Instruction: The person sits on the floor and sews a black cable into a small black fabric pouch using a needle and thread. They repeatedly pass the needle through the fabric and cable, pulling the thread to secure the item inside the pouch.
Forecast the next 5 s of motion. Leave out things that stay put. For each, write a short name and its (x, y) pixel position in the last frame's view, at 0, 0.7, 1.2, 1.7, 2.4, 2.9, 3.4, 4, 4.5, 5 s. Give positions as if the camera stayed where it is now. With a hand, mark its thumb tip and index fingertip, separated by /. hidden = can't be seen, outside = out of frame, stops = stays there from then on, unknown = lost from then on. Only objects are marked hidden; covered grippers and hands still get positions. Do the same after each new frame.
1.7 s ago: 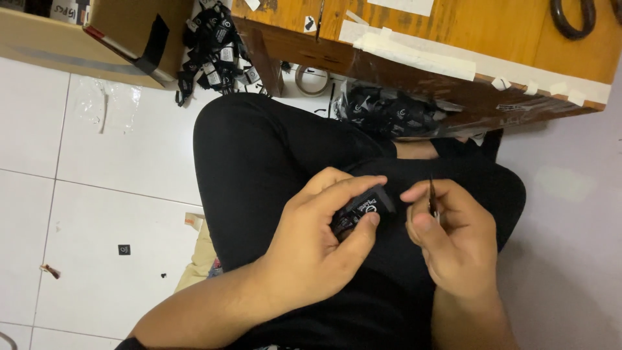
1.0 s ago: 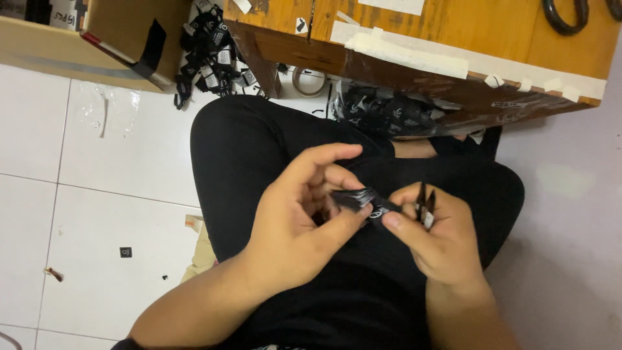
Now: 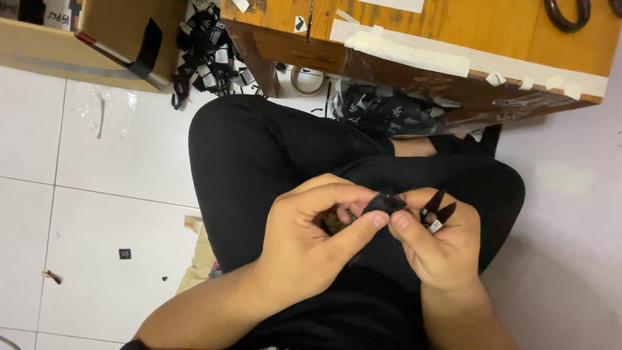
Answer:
bundle of black fabric labels: (380, 206) (374, 222) (373, 227) (370, 229) (374, 228) (380, 230) (387, 228) (375, 230) (382, 229) (382, 229)
small thread snips: (434, 215) (454, 239) (451, 247) (443, 241) (441, 245) (446, 252) (454, 252) (446, 256) (456, 253) (455, 254)
left hand: (380, 224)/(380, 207) (385, 236)/(381, 206) (381, 231)/(378, 210) (382, 232)/(385, 205) (386, 253)/(384, 209) (386, 256)/(383, 233) (384, 252)/(384, 231) (385, 251)/(387, 230) stops
right hand: (400, 221)/(400, 206) (401, 227)/(415, 213) (394, 232)/(414, 219) (389, 227)/(404, 208) (393, 229)/(407, 218) (396, 227)/(410, 223) (398, 228)/(417, 222) (389, 237)/(405, 211) (393, 230)/(414, 214) (396, 229)/(412, 220)

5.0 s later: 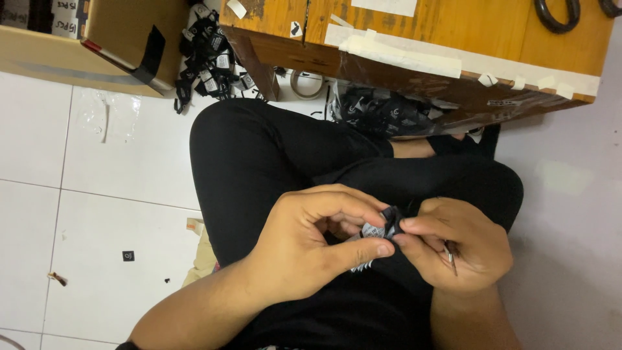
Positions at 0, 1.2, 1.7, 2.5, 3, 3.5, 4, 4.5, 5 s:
bundle of black fabric labels: (377, 230) (375, 233) (378, 233) (366, 203) (367, 204) (362, 203) (361, 206) (363, 200) (359, 201)
small thread snips: (450, 255) (448, 253) (442, 249) (445, 221) (432, 219) (430, 215) (418, 201) (426, 205) (413, 202)
left hand: (383, 253)/(383, 230) (379, 255)/(379, 230) (378, 253)/(377, 230) (361, 203)/(372, 201) (374, 216)/(375, 210) (372, 213)/(366, 186) (373, 216)/(372, 193) (366, 209)/(371, 197) (365, 211)/(373, 203)
right hand: (392, 230)/(407, 221) (389, 234)/(407, 225) (385, 233)/(400, 224) (400, 216)/(420, 181) (385, 216)/(397, 204) (382, 213)/(397, 202) (380, 207)/(383, 194) (378, 213)/(395, 184) (374, 214)/(379, 192)

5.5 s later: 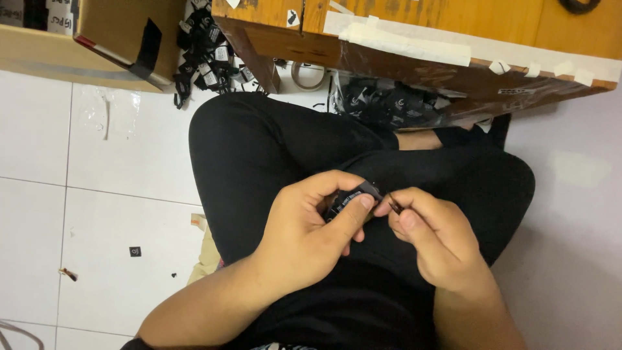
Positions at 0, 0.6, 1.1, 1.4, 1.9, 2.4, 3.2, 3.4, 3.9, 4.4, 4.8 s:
small thread snips: (395, 206) (389, 205) (388, 206) (386, 204) stops
right hand: (404, 215)/(381, 211) (392, 217)/(380, 211) (390, 217)/(378, 211) (389, 215)/(376, 210) stops

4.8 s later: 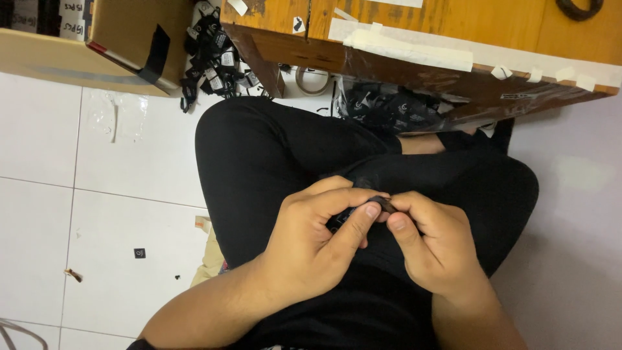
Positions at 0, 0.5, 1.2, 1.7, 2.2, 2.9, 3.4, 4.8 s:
small thread snips: (387, 206) (386, 206) (386, 207) (386, 207) (389, 206) (424, 212) (391, 208) (389, 207)
right hand: (387, 218)/(377, 213) (385, 217)/(376, 214) (388, 217)/(379, 218) (385, 217)/(376, 211) (390, 214)/(380, 219) (421, 220)/(400, 208) (401, 210)/(381, 223) (399, 207)/(378, 222)

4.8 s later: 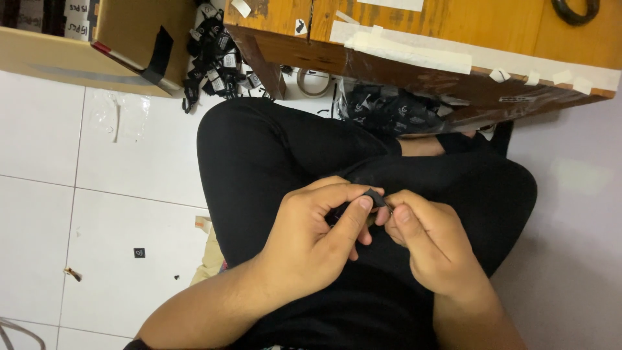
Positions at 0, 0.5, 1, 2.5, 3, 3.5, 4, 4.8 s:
bundle of black fabric labels: (356, 200) (357, 202) (345, 212) (357, 204) (355, 204) (354, 199) (352, 203) (354, 195)
small thread snips: (390, 207) (388, 204) (430, 202) (431, 214) (431, 207) (394, 211) (391, 211) (420, 206)
left hand: (369, 206)/(383, 202) (367, 206)/(384, 202) (368, 208)/(386, 211) (368, 213)/(379, 193) (370, 211)/(376, 201) (368, 207)/(374, 206) (370, 209)/(377, 211) (369, 204)/(365, 184)
right hand: (400, 208)/(379, 222) (392, 207)/(378, 222) (439, 205)/(408, 209) (382, 219)/(393, 211) (385, 215)/(392, 197) (409, 214)/(376, 219) (399, 217)/(375, 220) (385, 210)/(389, 206)

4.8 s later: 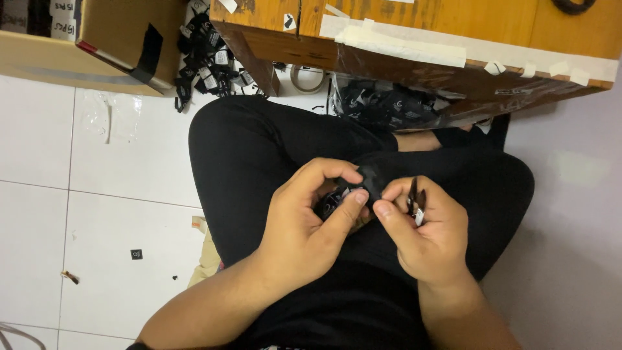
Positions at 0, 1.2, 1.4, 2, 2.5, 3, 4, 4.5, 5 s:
small thread snips: (415, 202) (424, 188) (424, 189) (388, 205) (382, 205) stops
left hand: (362, 200)/(358, 181) (364, 201)/(371, 189) (362, 198)/(367, 190) (360, 205)/(365, 201) (359, 203)/(365, 198) (361, 202)/(364, 194) stops
right hand: (380, 207)/(384, 203) (385, 192)/(391, 180) (380, 195)/(396, 174) (400, 211)/(372, 218) (395, 207)/(369, 220) (382, 215)/(367, 218) (380, 215)/(373, 211) stops

